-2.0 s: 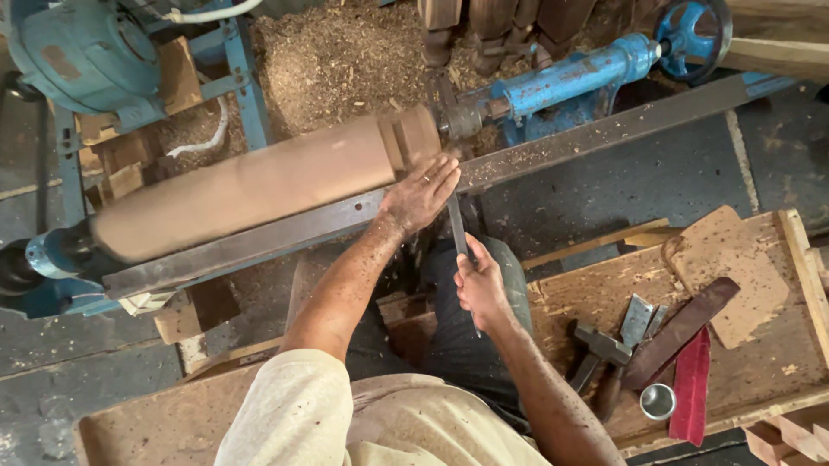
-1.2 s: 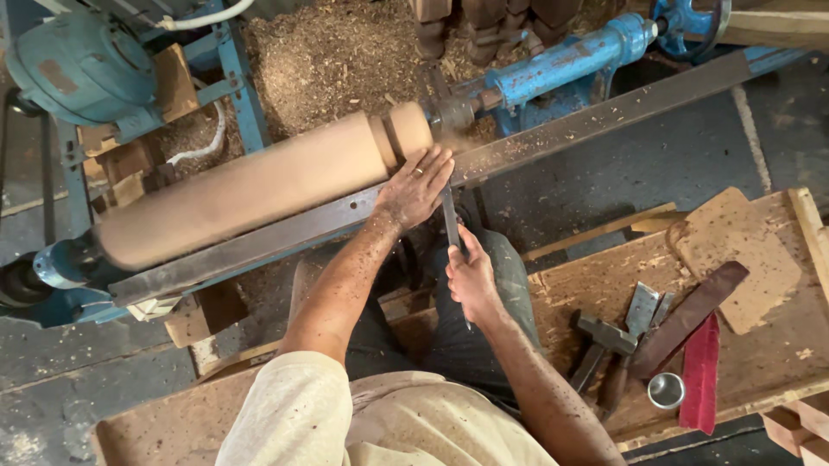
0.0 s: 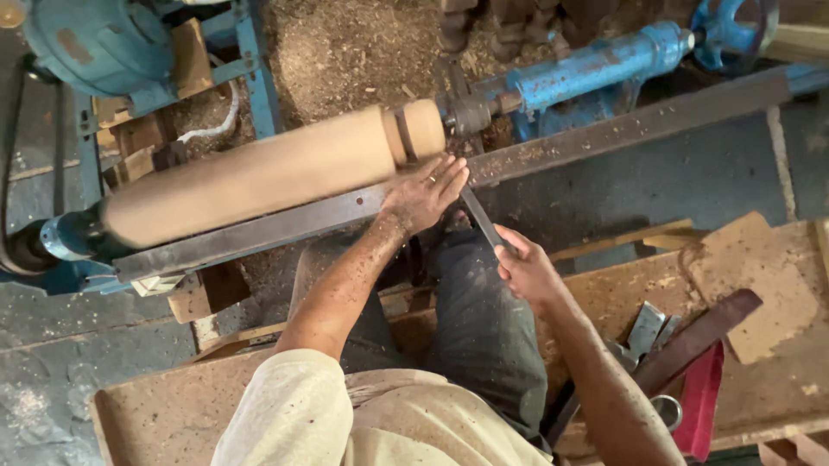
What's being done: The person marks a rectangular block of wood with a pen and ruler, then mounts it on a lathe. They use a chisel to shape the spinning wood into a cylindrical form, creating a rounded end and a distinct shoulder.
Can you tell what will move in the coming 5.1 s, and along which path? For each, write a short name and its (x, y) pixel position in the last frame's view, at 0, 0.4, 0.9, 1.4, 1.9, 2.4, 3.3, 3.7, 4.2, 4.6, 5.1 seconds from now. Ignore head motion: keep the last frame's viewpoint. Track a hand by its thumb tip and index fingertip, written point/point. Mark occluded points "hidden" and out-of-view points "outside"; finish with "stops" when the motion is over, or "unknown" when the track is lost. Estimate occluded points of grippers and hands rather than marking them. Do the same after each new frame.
long flat steel chisel: (484, 223) (474, 227) (469, 231) (468, 226) (468, 225) (474, 230) (471, 230) (473, 230) (476, 230) (472, 229) (464, 245)
left hand: (448, 200)/(463, 172) (450, 197)/(461, 168) (449, 197)/(460, 166) (453, 196)/(459, 160) (454, 195)/(458, 156) (453, 199)/(465, 168) (448, 202)/(458, 173) (450, 199)/(457, 172) (448, 198)/(455, 170) (448, 198)/(453, 169) (448, 212)/(457, 191)
right hand: (496, 251)/(492, 228) (480, 257)/(479, 235) (471, 254)/(471, 232) (466, 248)/(468, 226) (467, 246)/(469, 224) (474, 254)/(473, 233) (476, 260)/(477, 237) (479, 259)/(479, 235) (481, 256)/(480, 233) (478, 255)/(477, 232) (469, 269)/(471, 243)

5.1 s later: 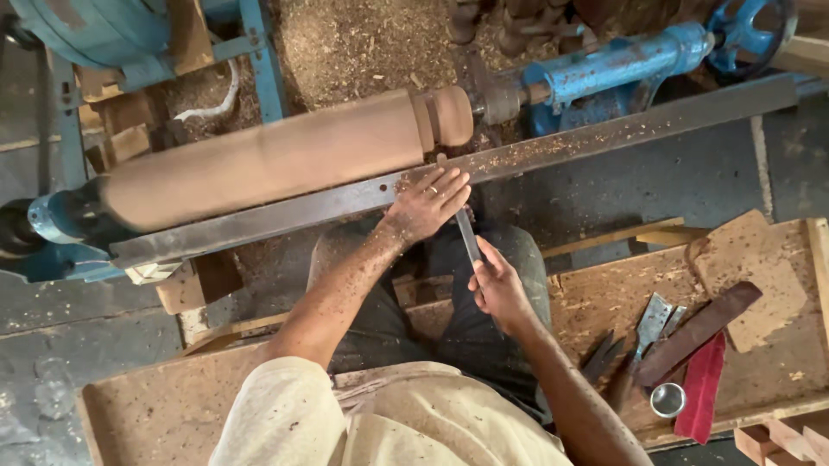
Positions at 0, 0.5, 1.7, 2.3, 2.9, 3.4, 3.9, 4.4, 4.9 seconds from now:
long flat steel chisel: (470, 241) (466, 236) (467, 226) stops
left hand: (455, 207)/(465, 187) (452, 201)/(462, 179) (449, 197)/(459, 177) (443, 197)/(458, 173) stops
right hand: (476, 264)/(476, 239) (467, 257)/(470, 235) (468, 249)/(468, 227) stops

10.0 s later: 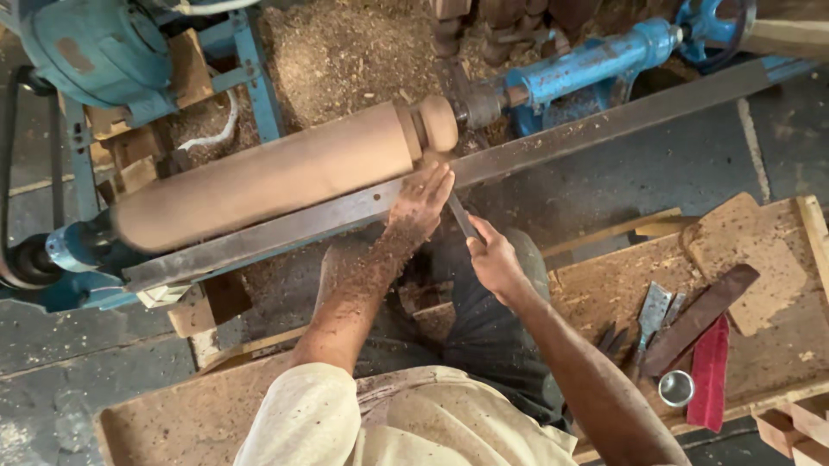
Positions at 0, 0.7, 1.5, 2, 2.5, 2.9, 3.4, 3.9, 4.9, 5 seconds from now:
long flat steel chisel: (466, 227) (467, 222) (466, 219) (466, 217) (513, 225) (468, 240) (455, 233) (461, 232) stops
left hand: (435, 199)/(450, 170) (435, 198)/(450, 170) (435, 193)/(449, 166) (438, 199)/(451, 164) (362, 281)/(354, 269) (404, 256)/(410, 241) (445, 202)/(461, 183) (446, 202)/(456, 182) (442, 197)/(452, 175) (442, 198)/(451, 175)
right hand: (472, 239)/(471, 216) (470, 236)/(469, 215) (469, 233)/(469, 210) (470, 233)/(466, 213) (511, 257)/(518, 228) (468, 265)/(470, 239) (454, 260)/(460, 237) (464, 261)/(468, 236) (468, 253)/(467, 230) (467, 251)/(465, 229)

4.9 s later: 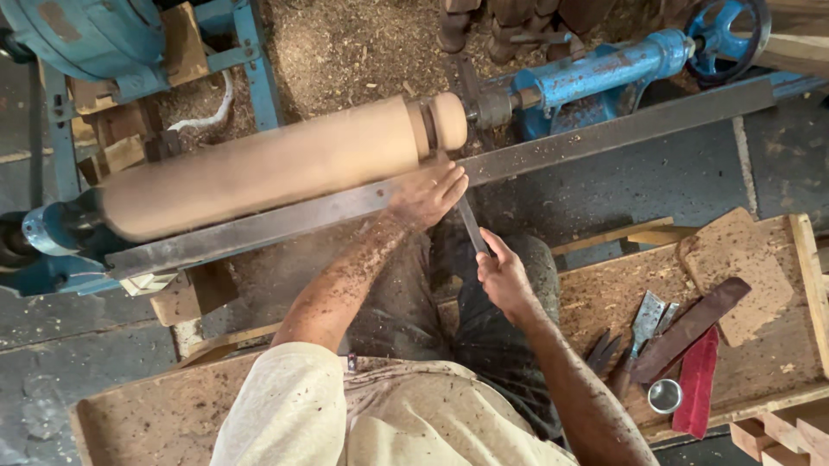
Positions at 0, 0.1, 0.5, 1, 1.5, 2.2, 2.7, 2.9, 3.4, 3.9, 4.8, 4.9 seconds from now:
right hand: (477, 257)/(477, 234) (477, 255)/(475, 232) (477, 254)/(477, 230) (479, 255)/(478, 230) (458, 267)/(464, 243) (485, 261)/(484, 235) (478, 265)/(479, 240) (466, 269)/(471, 244) (488, 260)/(488, 234) stops

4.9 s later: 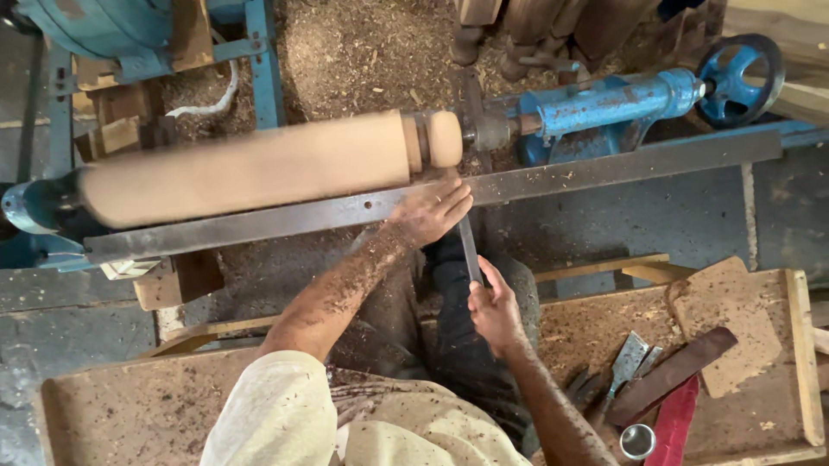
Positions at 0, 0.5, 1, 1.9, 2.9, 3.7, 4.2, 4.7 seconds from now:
left hand: (454, 219)/(467, 199) (455, 216)/(466, 195) (452, 215)/(469, 196) (455, 210)/(464, 193) (463, 210)/(472, 188) (467, 212)/(470, 187) (467, 211)/(470, 183) (468, 209)/(468, 179)
right hand: (471, 286)/(475, 260) (490, 280)/(489, 254) (464, 283)/(469, 261) (494, 276)/(492, 249) (480, 278)/(480, 256) (467, 276)/(470, 255) (464, 274)/(467, 251) (462, 270)/(466, 247)

